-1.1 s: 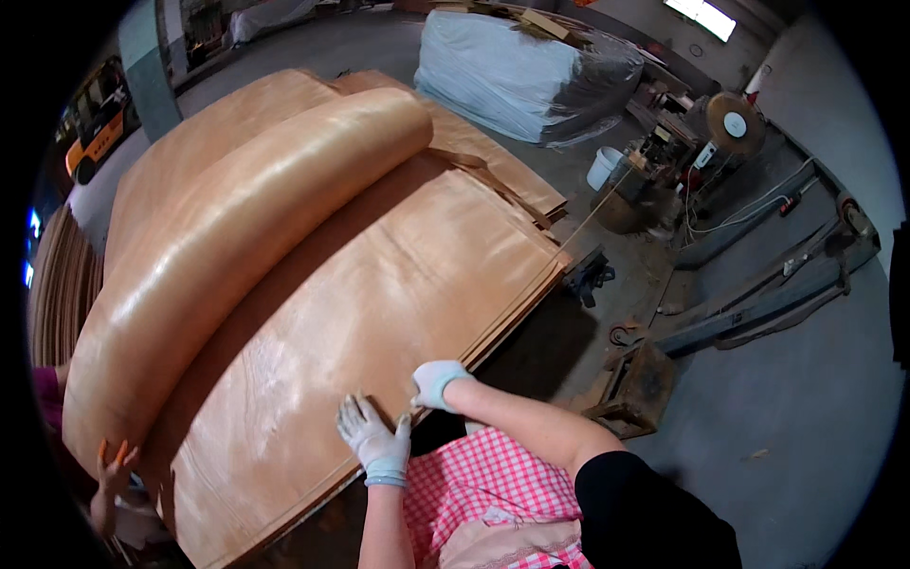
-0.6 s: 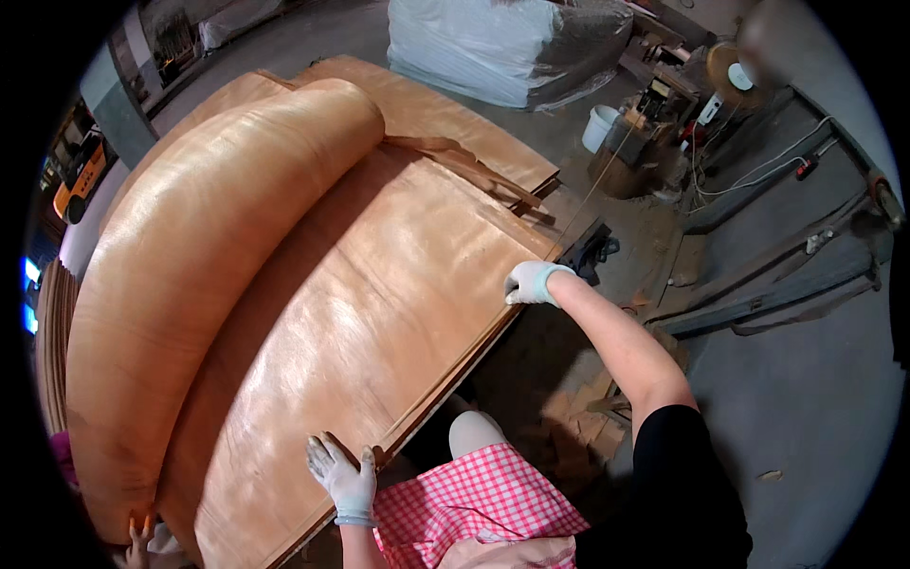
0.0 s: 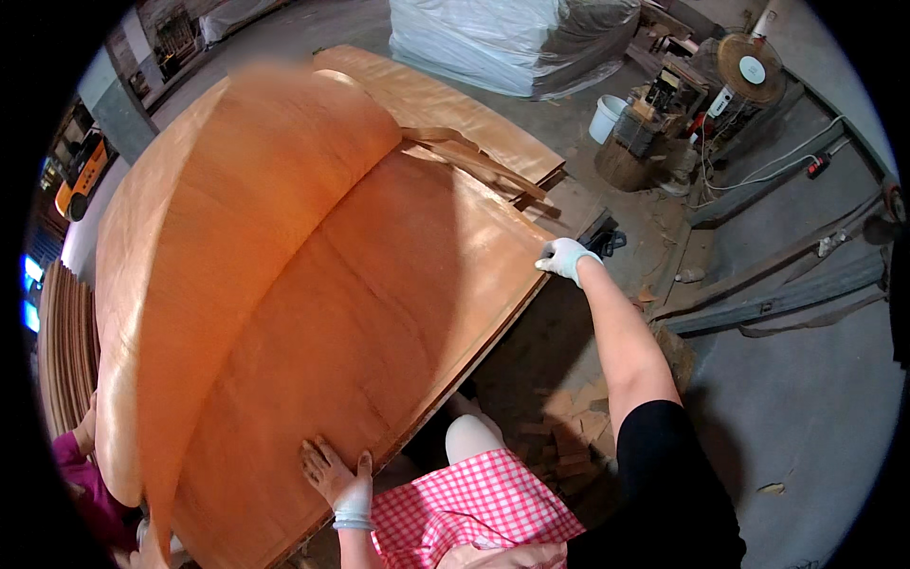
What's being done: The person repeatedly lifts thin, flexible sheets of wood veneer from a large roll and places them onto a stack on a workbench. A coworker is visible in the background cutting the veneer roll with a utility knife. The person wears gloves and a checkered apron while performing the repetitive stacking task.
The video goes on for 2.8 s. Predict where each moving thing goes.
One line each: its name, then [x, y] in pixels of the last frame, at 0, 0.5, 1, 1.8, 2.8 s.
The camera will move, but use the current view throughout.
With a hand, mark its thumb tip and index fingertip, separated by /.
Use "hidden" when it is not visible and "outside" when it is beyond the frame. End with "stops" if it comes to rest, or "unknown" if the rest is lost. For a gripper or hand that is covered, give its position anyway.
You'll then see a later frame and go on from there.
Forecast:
thin brown paper tape strip: [557, 253] [484, 377] outside outside [377, 457]
right hand: [539, 266]/[544, 261] [447, 438]/[448, 430] [352, 555]/[350, 536] [411, 438]/[421, 426] [405, 422]/[419, 403]

